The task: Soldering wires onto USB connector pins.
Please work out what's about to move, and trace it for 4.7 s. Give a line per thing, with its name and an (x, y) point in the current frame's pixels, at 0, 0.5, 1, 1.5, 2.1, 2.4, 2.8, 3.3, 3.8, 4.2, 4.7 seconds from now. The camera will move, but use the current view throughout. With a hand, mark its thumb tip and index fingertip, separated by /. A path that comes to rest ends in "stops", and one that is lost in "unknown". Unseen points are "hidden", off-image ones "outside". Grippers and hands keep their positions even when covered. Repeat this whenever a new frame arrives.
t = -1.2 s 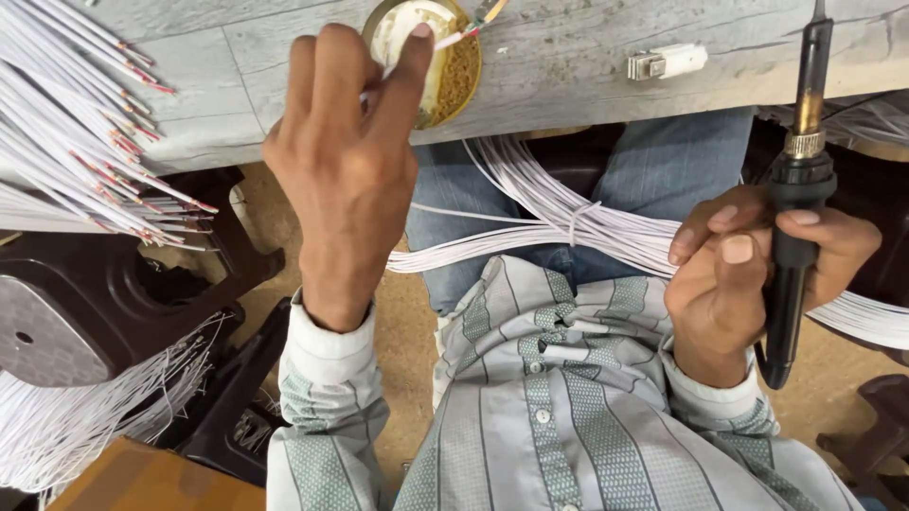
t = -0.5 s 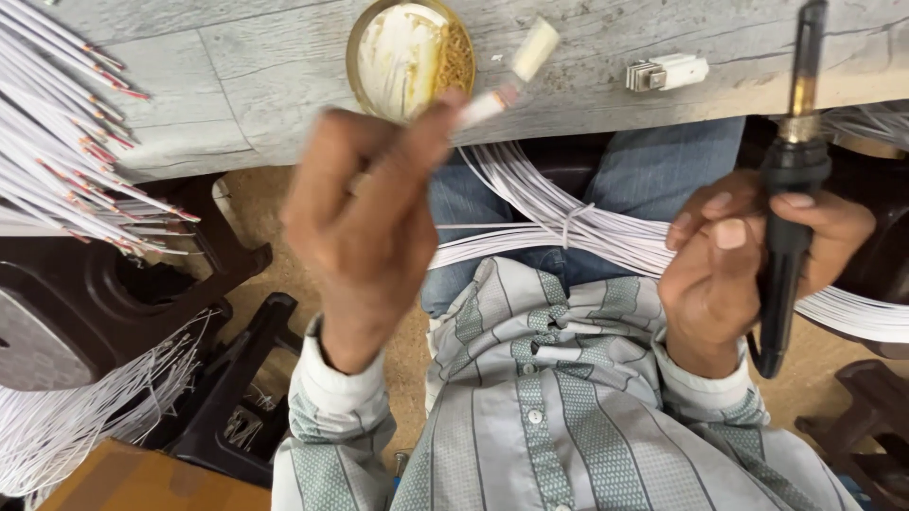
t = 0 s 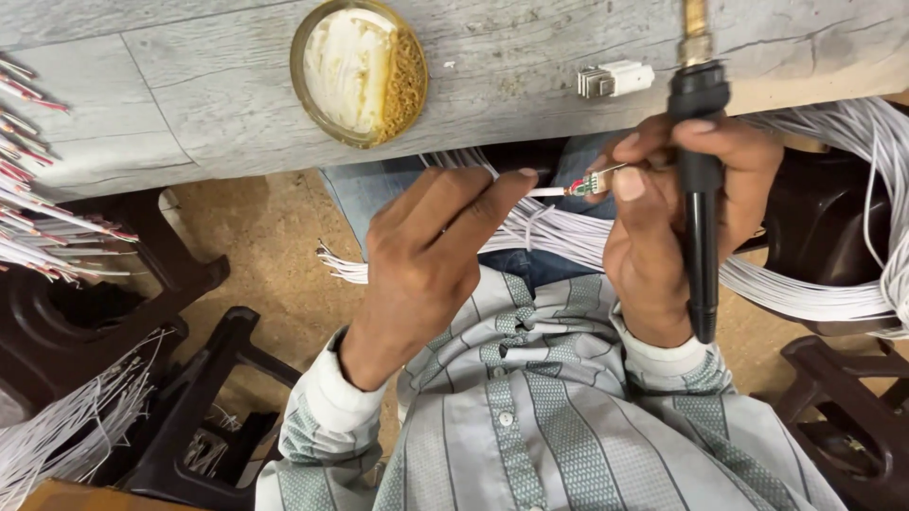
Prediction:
black soldering iron: (699, 106) (765, 78) (702, 68) (676, 79) outside outside (684, 250) (638, 236) (660, 244) (642, 244) (634, 238)
white cable with USB plug: (551, 192) (568, 106) (561, 108) (564, 105) stops
left hand: (480, 217)/(522, 173) (575, 121)/(569, 78) (572, 118)/(562, 79) (569, 115)/(562, 77) (546, 121)/(548, 104) (543, 123)/(547, 102) (537, 131)/(555, 105) (537, 132)/(557, 99) (570, 122)/(557, 112) (557, 127)/(557, 100) (548, 133)/(554, 103)
right hand: (630, 171)/(686, 146) (666, 120)/(738, 91) (638, 117)/(684, 89) (612, 130)/(660, 102) (833, 9)/outside (830, 21)/outside (662, 238)/(726, 239) (615, 249)/(682, 229) (641, 255)/(711, 235) (623, 255)/(684, 237) (609, 251)/(659, 236)

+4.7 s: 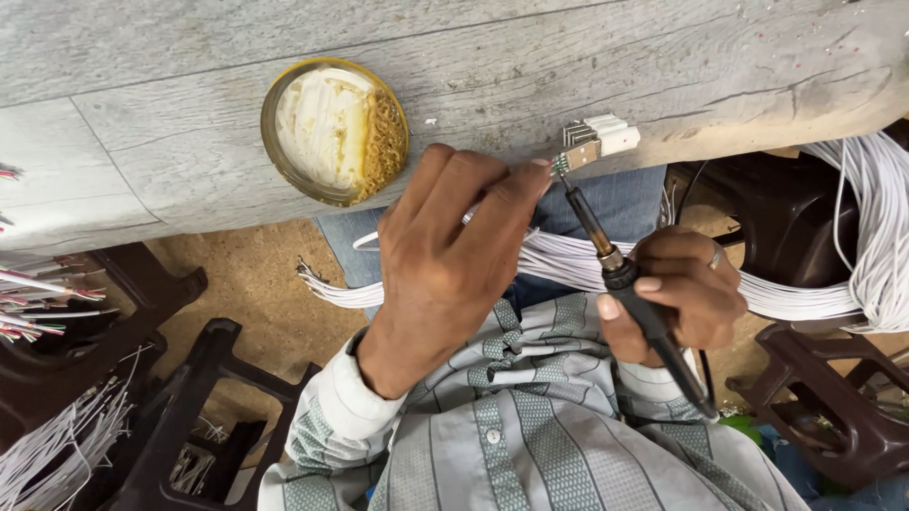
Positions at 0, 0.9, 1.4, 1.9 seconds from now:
right hand: (597, 290)/(648, 280) (603, 285)/(664, 271) (609, 285)/(657, 268) (615, 288)/(665, 270)

